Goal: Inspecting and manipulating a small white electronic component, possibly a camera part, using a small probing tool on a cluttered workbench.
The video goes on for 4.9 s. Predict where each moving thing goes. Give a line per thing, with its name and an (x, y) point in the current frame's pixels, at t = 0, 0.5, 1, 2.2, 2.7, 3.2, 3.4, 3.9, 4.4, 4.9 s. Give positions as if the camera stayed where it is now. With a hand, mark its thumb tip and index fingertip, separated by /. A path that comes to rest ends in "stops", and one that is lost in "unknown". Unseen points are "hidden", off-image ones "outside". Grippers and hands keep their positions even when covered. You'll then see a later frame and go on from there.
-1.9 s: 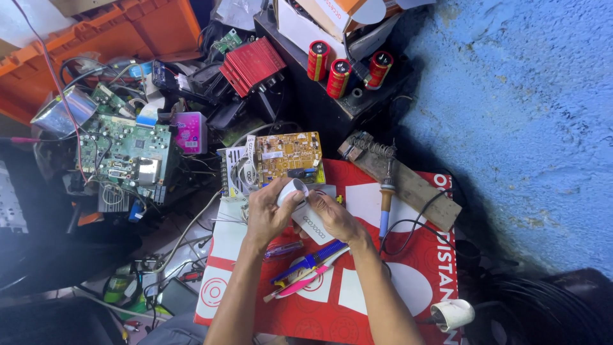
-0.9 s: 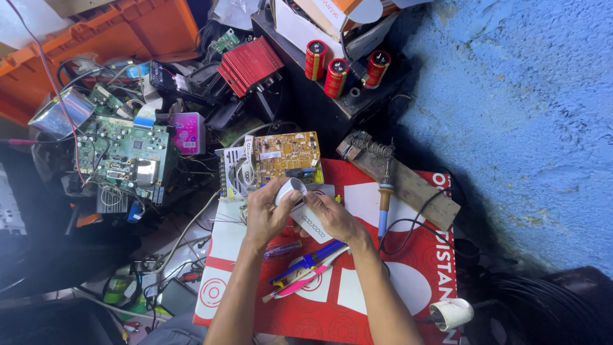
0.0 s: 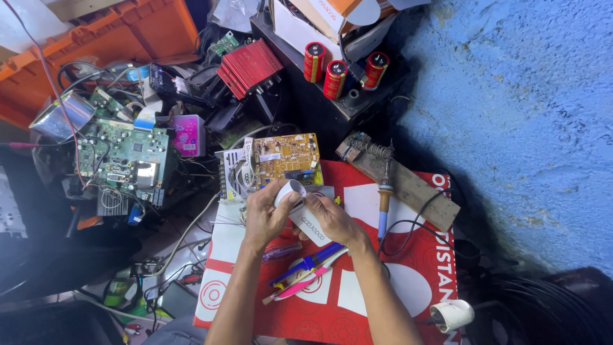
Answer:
left hand: (297, 192)/(297, 187) (297, 190)/(297, 186) (295, 188)/(295, 184) (303, 196)/(297, 173) (298, 191)/(303, 181) stops
right hand: (302, 195)/(294, 231) (304, 191)/(293, 229) (301, 192)/(295, 230) (286, 219)/(301, 184) (282, 225)/(304, 196) (279, 224)/(302, 197) (280, 226)/(303, 200) stops

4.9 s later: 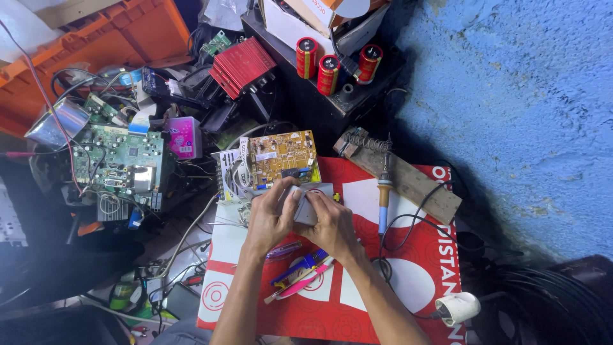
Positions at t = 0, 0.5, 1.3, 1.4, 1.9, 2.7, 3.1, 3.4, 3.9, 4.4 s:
white handheld mini fan: (303, 208) (300, 208) (302, 213) (303, 214) (301, 214) (303, 217) (309, 211) (308, 212) (306, 217) (307, 222)
left hand: (296, 193)/(302, 184) (291, 195)/(298, 174) (278, 192)/(295, 174) (284, 194)/(300, 178) (294, 203)/(301, 184) (292, 201)/(296, 175) (297, 205)/(296, 176) (291, 199)/(292, 177) (297, 216)/(306, 176) (294, 202)/(307, 178)
right hand: (280, 229)/(301, 197) (283, 229)/(300, 193) (311, 223)/(294, 201) (308, 219)/(290, 201) (305, 220)/(293, 205) (310, 210)/(287, 204) (316, 205)/(296, 193) (315, 205)/(291, 191) (316, 204)/(292, 205) (314, 200)/(291, 221)

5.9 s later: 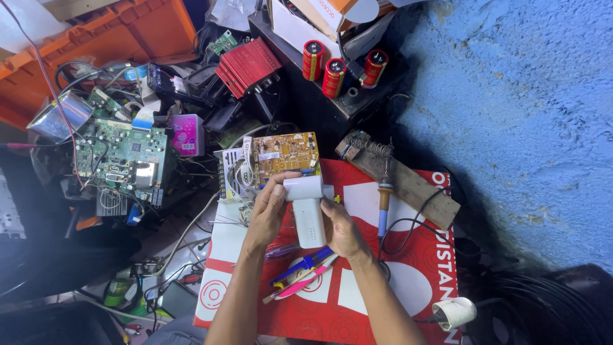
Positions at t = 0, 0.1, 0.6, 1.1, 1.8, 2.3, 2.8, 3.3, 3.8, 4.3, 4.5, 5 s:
white handheld mini fan: (306, 211) (307, 210) (312, 210) (315, 217) (316, 218) (328, 218) (332, 225) (331, 221) (330, 222) (329, 220) (328, 219) (328, 214)
left hand: (277, 185)/(296, 173) (277, 185)/(295, 172) (280, 185)/(294, 168) (291, 185)/(304, 175) (299, 191)/(307, 175) (317, 218)/(296, 173) (332, 226)/(330, 188) (330, 228)/(330, 188) (328, 223)/(327, 183) (327, 223)/(327, 184) (326, 226)/(327, 185) (321, 224)/(328, 184)
right hand: (324, 202)/(305, 193) (323, 204)/(305, 197) (324, 203)/(311, 196) (322, 214)/(321, 181) (312, 218)/(322, 184) (348, 189)/(312, 179) (346, 193)/(323, 189) (349, 190)/(328, 184) (346, 188)/(329, 187) (350, 192)/(330, 189) (353, 197)/(330, 188) (354, 204)/(340, 187)

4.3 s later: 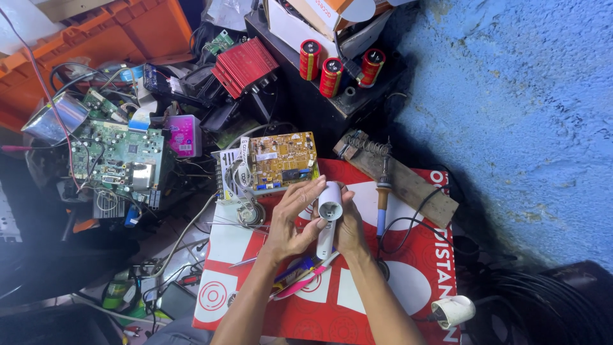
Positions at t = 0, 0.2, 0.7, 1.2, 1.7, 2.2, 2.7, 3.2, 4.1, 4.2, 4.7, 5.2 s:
white handheld mini fan: (329, 218) (328, 218) (327, 213) (326, 210) (325, 206) (333, 206) (340, 205) (335, 206) (318, 191) stops
purple tester screwdriver: (282, 250) (282, 250) (282, 250) (282, 250) (282, 250) (282, 250) (289, 249) (271, 177) (269, 210) (271, 211) (281, 228) (278, 221)
left hand: (327, 222)/(326, 182) (326, 225)/(326, 184) (320, 223)/(327, 182) (311, 215)/(324, 179) (304, 209)/(317, 179) (296, 203)/(305, 196) (287, 259)/(279, 246) (264, 174)/(264, 161) (296, 189)/(289, 190) (298, 188)/(293, 188) (309, 195)/(299, 199) (302, 188)/(294, 194)
right hand: (349, 190)/(330, 188) (352, 195)/(329, 187) (354, 203)/(339, 186) (347, 205)/(345, 187) (336, 202)/(338, 173) (354, 187)/(340, 165) (373, 182)/(348, 167) (367, 184)/(349, 169) (337, 168)/(335, 154) (337, 168)/(334, 153) (341, 172)/(325, 155) (336, 179)/(332, 162)

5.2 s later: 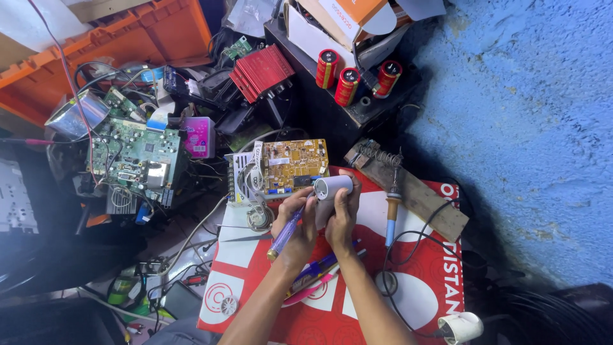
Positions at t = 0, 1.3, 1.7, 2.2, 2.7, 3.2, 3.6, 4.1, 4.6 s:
white handheld mini fan: (327, 198) (328, 202) (328, 203) (335, 203) (343, 205) (335, 205) (329, 203) stops
purple tester screwdriver: (289, 229) (279, 220) (279, 220) (294, 239) (296, 242) (292, 239) (282, 227) (294, 234) (295, 235)
left hand: (313, 197)/(305, 202) (311, 199)/(304, 198) (312, 199)/(306, 198) (326, 209)/(315, 213) (329, 217)/(323, 214) (326, 212)/(315, 214) (315, 203)/(310, 202) (323, 205)/(319, 204) (319, 202)/(320, 201)
right hand: (346, 189)/(343, 172) (349, 185)/(341, 167) (352, 186)/(343, 169) (361, 188)/(344, 171) (369, 195)/(352, 177) (351, 198)/(341, 172) (338, 191)/(338, 166) stops

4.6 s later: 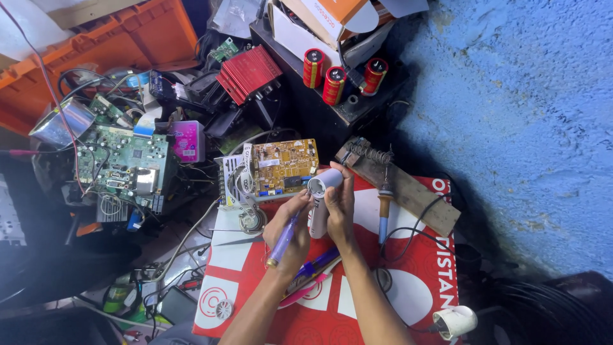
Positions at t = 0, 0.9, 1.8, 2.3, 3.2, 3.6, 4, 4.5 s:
white handheld mini fan: (320, 200) (316, 202) (332, 201) (324, 210) (329, 213) (325, 214) (321, 217) (315, 217)
purple tester screwdriver: (285, 235) (273, 230) (243, 206) (264, 218) (262, 216) (258, 215) (262, 218) (266, 225)
left hand: (309, 201)/(310, 200) (299, 197)/(304, 198) (273, 192)/(279, 188) (294, 199)/(295, 193) (291, 198)/(292, 191) (287, 195)/(290, 187) (291, 196)/(292, 189) (295, 196)/(296, 190)
right hand: (330, 189)/(331, 165) (324, 192)/(330, 167) (348, 197)/(364, 163) (348, 185)/(330, 170) (340, 178)/(314, 190) (336, 179)/(317, 194) (327, 181)/(317, 190) (322, 189)/(315, 179)

